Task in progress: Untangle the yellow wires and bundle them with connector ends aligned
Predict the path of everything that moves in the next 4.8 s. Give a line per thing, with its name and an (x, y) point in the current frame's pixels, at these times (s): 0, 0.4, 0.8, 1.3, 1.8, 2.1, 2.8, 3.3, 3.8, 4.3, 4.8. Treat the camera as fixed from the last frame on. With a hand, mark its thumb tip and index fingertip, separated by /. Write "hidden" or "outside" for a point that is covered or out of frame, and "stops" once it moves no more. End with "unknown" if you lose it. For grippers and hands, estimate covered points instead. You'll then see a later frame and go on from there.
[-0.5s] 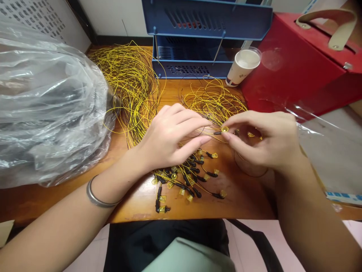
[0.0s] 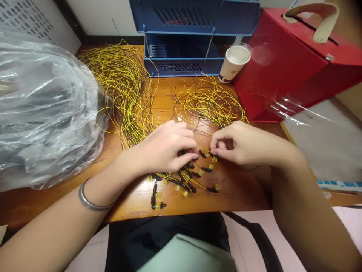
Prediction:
yellow wire with black connector: (208, 168) (208, 168) (207, 168) (207, 169) (207, 170) (207, 170) (207, 170) (207, 170) (198, 173) (198, 171) (199, 163)
left hand: (198, 155)/(195, 156) (195, 157)/(190, 158) (195, 157)/(191, 160) (198, 156)/(187, 157) (191, 143)/(185, 143) (184, 135)/(182, 138) (185, 140)/(181, 141) (193, 153)/(181, 142) (195, 163)/(182, 143) (195, 167)/(184, 144) (201, 159)/(189, 142)
right hand: (219, 152)/(218, 157) (221, 152)/(217, 157) (218, 163)/(207, 167) (218, 165)/(210, 170) (199, 149)/(193, 147) (197, 151)/(192, 149) (198, 148)/(194, 150) (200, 157)/(201, 153) (197, 167)/(195, 168) (204, 171)/(199, 174) (204, 166)/(201, 167)

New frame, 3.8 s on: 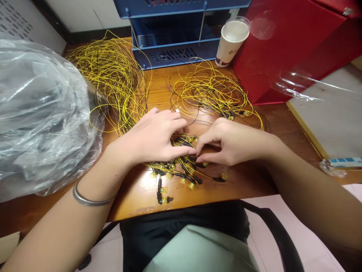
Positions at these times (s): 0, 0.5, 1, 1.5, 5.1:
yellow wire with black connector: (203, 164) (202, 162) (202, 154) (203, 132) (205, 125)
left hand: (198, 154)/(183, 135) (198, 158)/(185, 136) (204, 149)/(190, 133) (199, 138)/(194, 138) (200, 131)/(197, 130)
right hand: (200, 158)/(198, 159) (209, 161)/(203, 164) (207, 155)/(205, 157) (203, 138)/(201, 130) unknown

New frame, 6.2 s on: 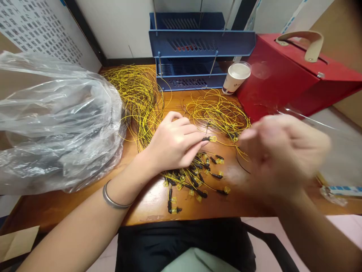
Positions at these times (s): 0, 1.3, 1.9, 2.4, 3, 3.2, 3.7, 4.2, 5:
yellow wire with black connector: (210, 139) (213, 141) (213, 143) (214, 160) hidden hidden hidden hidden hidden
yellow wire with black connector: (218, 175) (218, 175) (218, 175) (218, 175) (221, 176) (222, 173) (218, 156) stops
left hand: (205, 143)/(202, 142) (206, 144)/(210, 141) (207, 148)/(206, 142) (207, 163)/(201, 165) (197, 158)/(197, 162) (196, 156)/(194, 161) (212, 160)/(207, 150) (216, 160)/(207, 160) (214, 158)/(207, 159)

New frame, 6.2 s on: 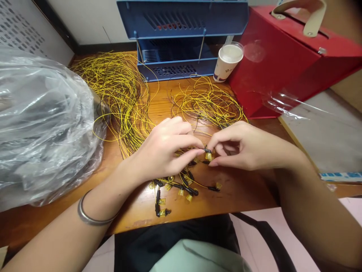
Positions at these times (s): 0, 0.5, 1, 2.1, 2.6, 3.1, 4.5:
yellow wire with black connector: (215, 187) (215, 187) (215, 187) (210, 158) (210, 150) (208, 153) (204, 144)
left hand: (204, 151)/(201, 150) (203, 148)/(200, 148) (200, 159)/(198, 159) (205, 161)/(195, 163) (207, 159)/(202, 155) (204, 155)/(201, 156) (200, 148)/(195, 149)
right hand: (211, 165)/(214, 161) (207, 158)/(212, 156) (222, 173)/(220, 176) (213, 161)/(214, 158) (212, 153)/(216, 148) (211, 159)/(207, 154) (204, 147)/(206, 144)

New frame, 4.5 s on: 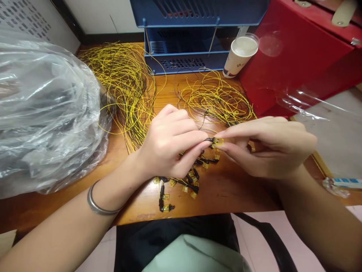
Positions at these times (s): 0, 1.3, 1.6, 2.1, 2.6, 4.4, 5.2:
yellow wire with black connector: (215, 141) (210, 138) (209, 137) (210, 136) (216, 148) hidden hidden
left hand: (210, 144)/(203, 145) (203, 143)/(197, 141) (203, 143)/(199, 141) (203, 141)/(198, 140) (207, 144)/(197, 145) (187, 152)/(184, 156) (189, 160)/(185, 166)
right hand: (214, 143)/(217, 141) (213, 142)/(210, 138) (211, 142)/(210, 137) (211, 140)/(209, 135) (219, 156)/(221, 159) (205, 175)/(203, 184) (204, 161)/(197, 164)

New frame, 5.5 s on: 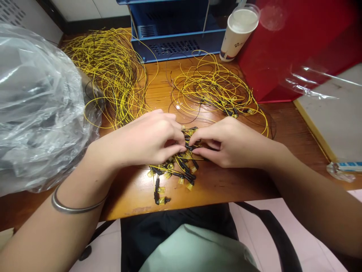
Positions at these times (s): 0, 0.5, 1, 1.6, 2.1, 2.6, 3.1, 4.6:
yellow wire with black connector: (189, 148) (189, 148) (189, 150) (189, 143) (191, 137) (195, 136) (196, 135) (195, 147)
left hand: (184, 148)/(180, 153) (183, 149)/(179, 152) (182, 152)/(180, 155) (184, 148)/(178, 151) (186, 136)/(180, 139) (187, 136)/(179, 142) (187, 136)/(181, 144) (182, 150)/(181, 155)
right hand: (198, 151)/(191, 150) (198, 150)/(191, 150) (196, 155)/(192, 150) (196, 147)/(199, 148) (198, 141)/(195, 138) (197, 135)/(196, 133) (199, 136)/(195, 135) (200, 153)/(198, 151)

